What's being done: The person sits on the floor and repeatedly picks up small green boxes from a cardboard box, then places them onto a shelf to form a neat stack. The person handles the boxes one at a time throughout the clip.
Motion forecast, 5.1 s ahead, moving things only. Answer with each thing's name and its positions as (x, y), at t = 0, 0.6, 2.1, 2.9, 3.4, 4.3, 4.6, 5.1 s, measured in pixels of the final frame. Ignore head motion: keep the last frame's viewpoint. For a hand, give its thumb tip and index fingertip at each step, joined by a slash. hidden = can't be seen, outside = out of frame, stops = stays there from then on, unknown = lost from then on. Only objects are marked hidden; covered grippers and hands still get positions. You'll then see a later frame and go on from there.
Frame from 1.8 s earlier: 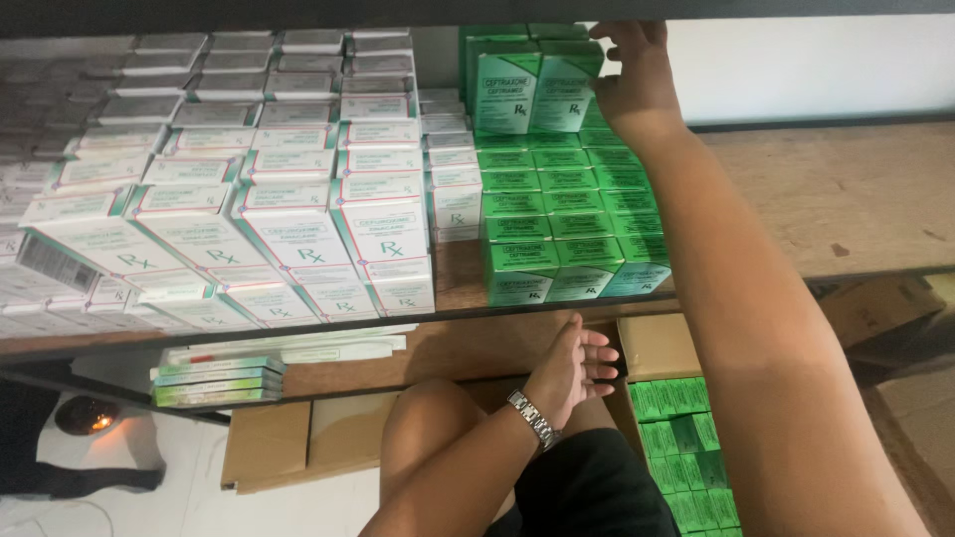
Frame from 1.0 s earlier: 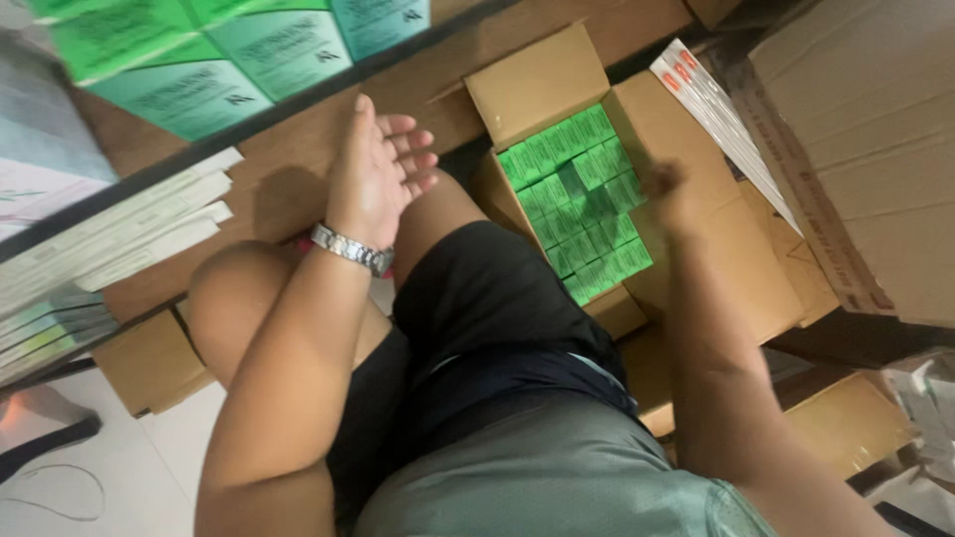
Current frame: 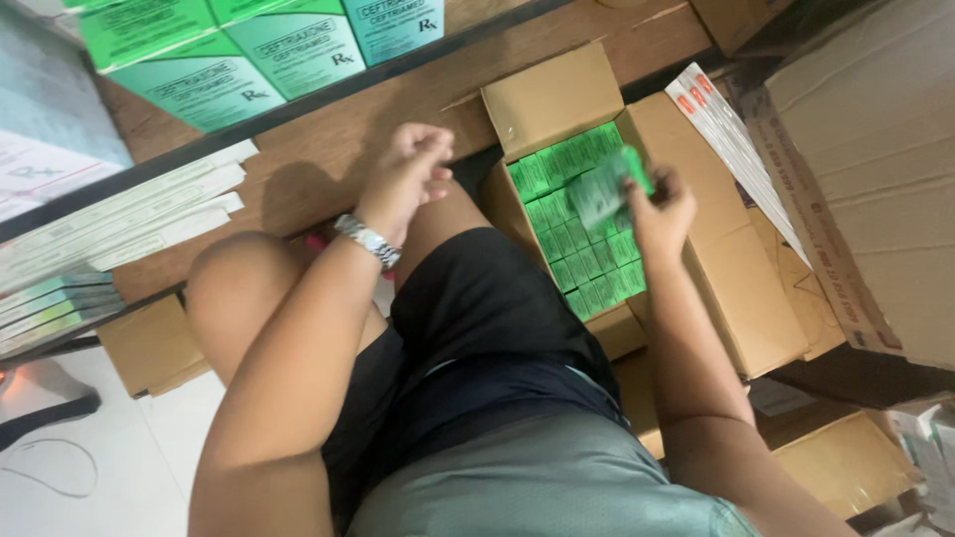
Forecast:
green ceftriaxone box: (607, 189) (485, 165) (471, 169) outside outside hidden hidden hidden
left hand: (445, 140)/(441, 138) (484, 191)/(469, 112) (481, 191)/(470, 115) (492, 201)/(377, 87) (493, 201)/(414, 98) (468, 174)/(380, 56) (464, 167)/(379, 49) (491, 186)/(484, 149)
right hand: (628, 185)/(642, 176) (521, 190)/(535, 148) (484, 191)/(502, 113) (629, 51)/outside outside outside outside (725, 43)/(706, 74)

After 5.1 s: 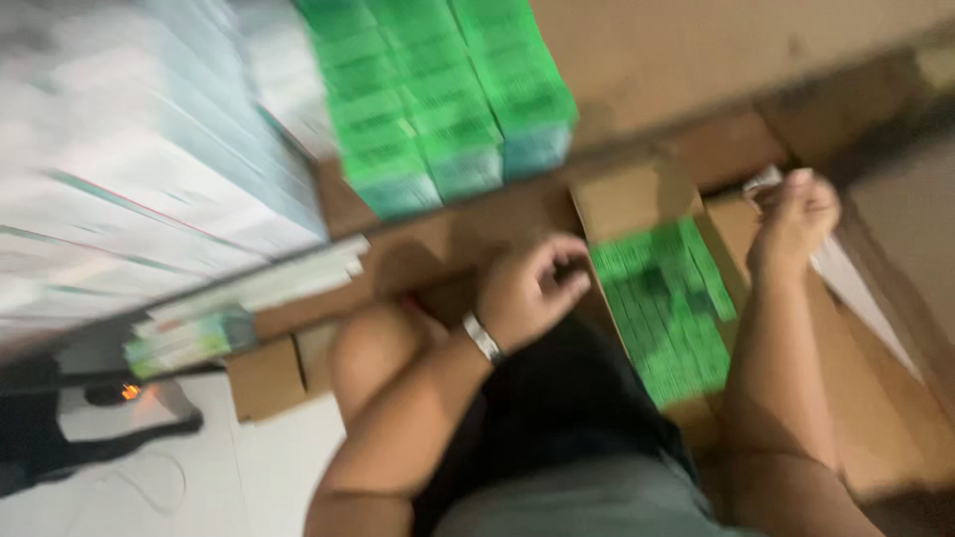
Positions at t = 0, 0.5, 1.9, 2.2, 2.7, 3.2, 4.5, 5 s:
green ceftriaxone box: hidden hidden hidden (629, 348) (643, 354) (603, 289) (582, 281) (568, 277)
green ceftriaxone box: hidden (706, 327) (667, 319) (675, 327) stops
left hand: (584, 281)/(580, 251) (560, 268)/(557, 245) (568, 281)/(560, 249) (560, 286)/(554, 260) (558, 286)/(553, 262) (603, 338)/(600, 247) (581, 303)/(579, 257) (576, 293)/(573, 250)
right hand: (792, 169)/(773, 191) (663, 328)/(679, 302) (626, 293)/(640, 276) (611, 352)/(617, 334) (622, 358)/(668, 350) (643, 298)/(600, 257) (611, 302)/(627, 250) (543, 304)/(602, 222)

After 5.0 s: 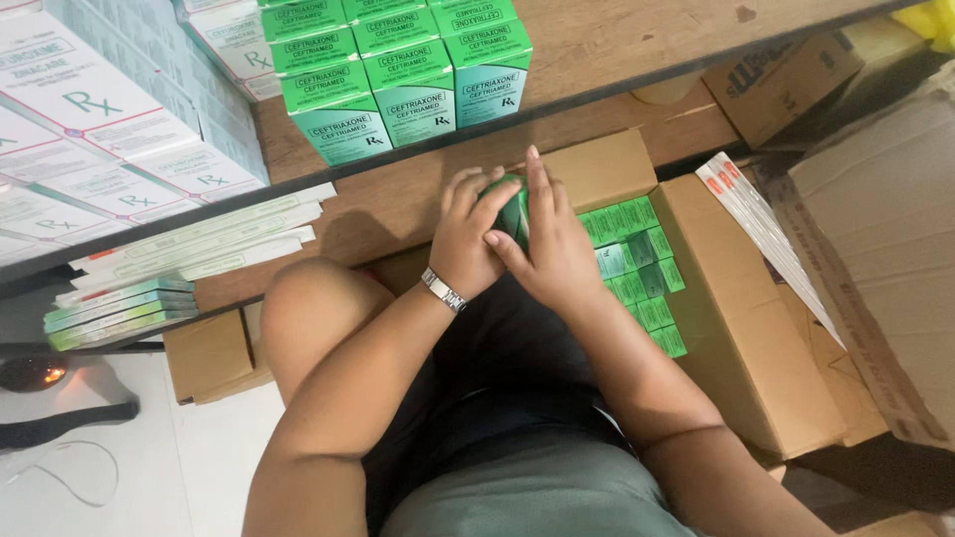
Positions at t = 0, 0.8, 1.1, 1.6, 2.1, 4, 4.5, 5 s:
green ceftriaxone box: (510, 209) (501, 187) (508, 188) (521, 215) outside hidden hidden hidden
green ceftriaxone box: hidden hidden hidden hidden hidden hidden (651, 281) (570, 207)
left hand: (521, 230)/(514, 181) (522, 217)/(487, 144) (522, 215)/(491, 145) (519, 209)/(508, 167) (518, 230)/(487, 161) (549, 253)/(553, 229) (529, 237)/(531, 219) (556, 270)/(548, 175)
right hand: (485, 236)/(540, 148) (505, 230)/(519, 197) (510, 225)/(530, 203) (538, 228)/(550, 208) outside (706, 250)/(708, 247) (651, 299)/(676, 287) (587, 236)/(610, 224)

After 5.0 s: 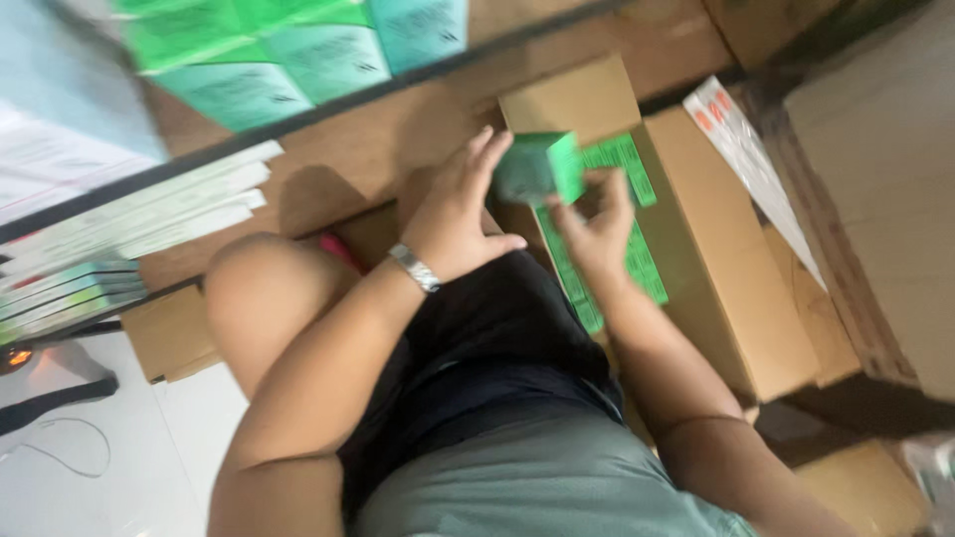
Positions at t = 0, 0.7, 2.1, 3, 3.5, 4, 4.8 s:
green ceftriaxone box: (537, 167) (479, 184) (474, 182) outside outside outside hidden
left hand: (518, 243)/(502, 136) (469, 197)/(479, 144) (506, 220)/(458, 133) (484, 222)/(381, 137) (456, 207)/(330, 116) (471, 206)/(416, 125) (489, 213)/(481, 177)
right hand: (556, 200)/(581, 185) (502, 212)/(525, 154) (464, 252)/(505, 162) outside outside outside (577, 239)/(609, 209)

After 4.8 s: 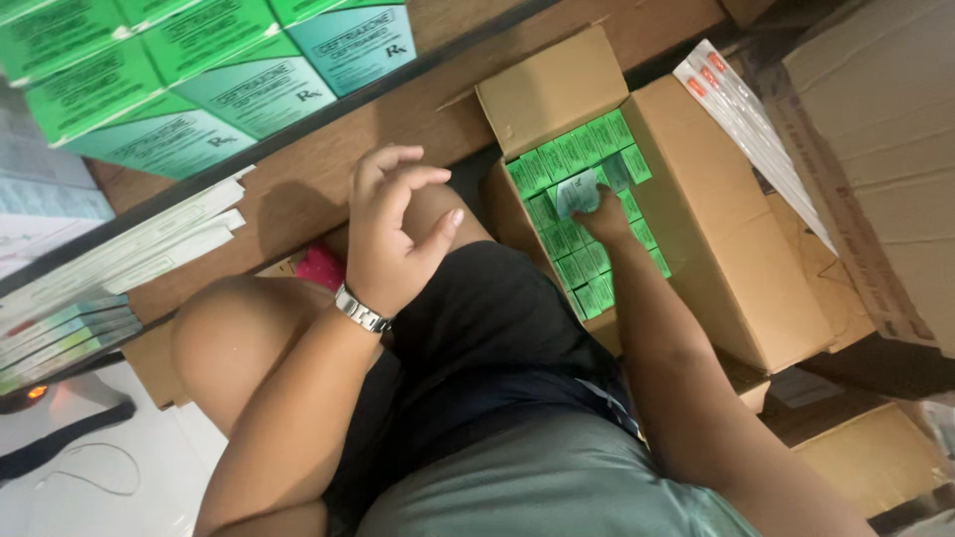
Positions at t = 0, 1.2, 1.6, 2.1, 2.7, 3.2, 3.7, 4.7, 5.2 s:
green ceftriaxone box: (577, 194) (573, 70) (453, 182) (411, 168) (406, 197) (395, 181) (401, 186) outside outside
left hand: (456, 213)/(442, 176) (488, 211)/(439, 108) (433, 196)/(408, 140) (402, 187)/(393, 141) (409, 182)/(380, 134) (410, 184)/(378, 131) (411, 192)/(387, 139) (318, 177)/(212, 117) (335, 206)/(210, 137)
right hand: (567, 208)/(599, 173) (574, 125)/(586, 83) (483, 227)/(556, 142) (473, 211)/(476, 187) (431, 235)/(449, 251) (420, 250)/(422, 220) (441, 206)/(444, 189) outside outside

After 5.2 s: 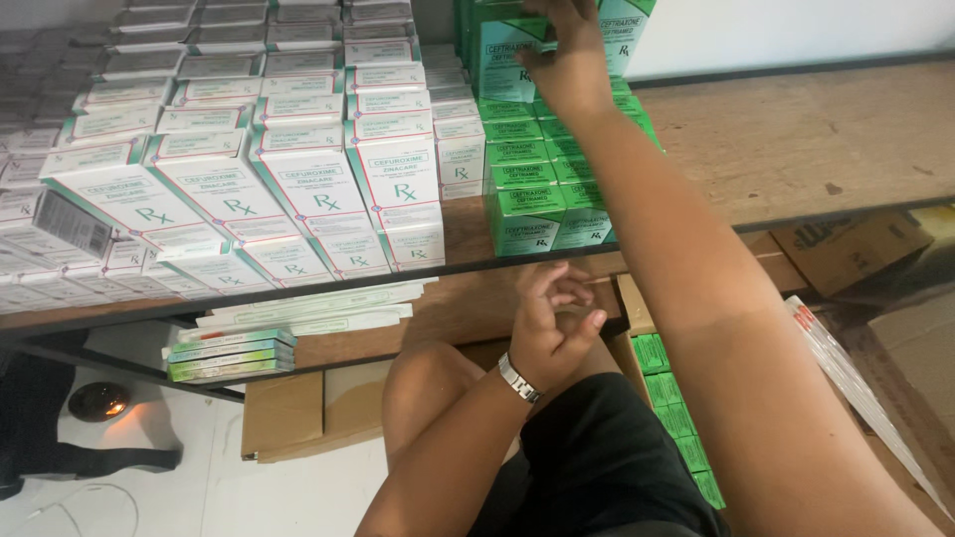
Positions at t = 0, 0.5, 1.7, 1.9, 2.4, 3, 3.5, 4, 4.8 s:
green ceftriaxone box: hidden hidden (682, 394) (707, 385) (628, 328) (620, 315) (615, 312) (603, 294) (604, 306)
left hand: (600, 316)/(564, 263) (606, 310)/(579, 266) (612, 341)/(611, 339) (622, 347)/(627, 322) (623, 354)/(634, 295) (612, 338)/(596, 284) (607, 338)/(594, 284) (584, 313)/(587, 270) (583, 319)/(588, 273)
right hand: (522, 58)/(529, 3) (598, 85)/(612, 44) (702, 396)/(706, 395) (705, 382)/(722, 385) (663, 347)/(649, 332) (745, 533)/(760, 501) outside/(700, 505) (641, 324)/(654, 295) (656, 332)/(662, 299)

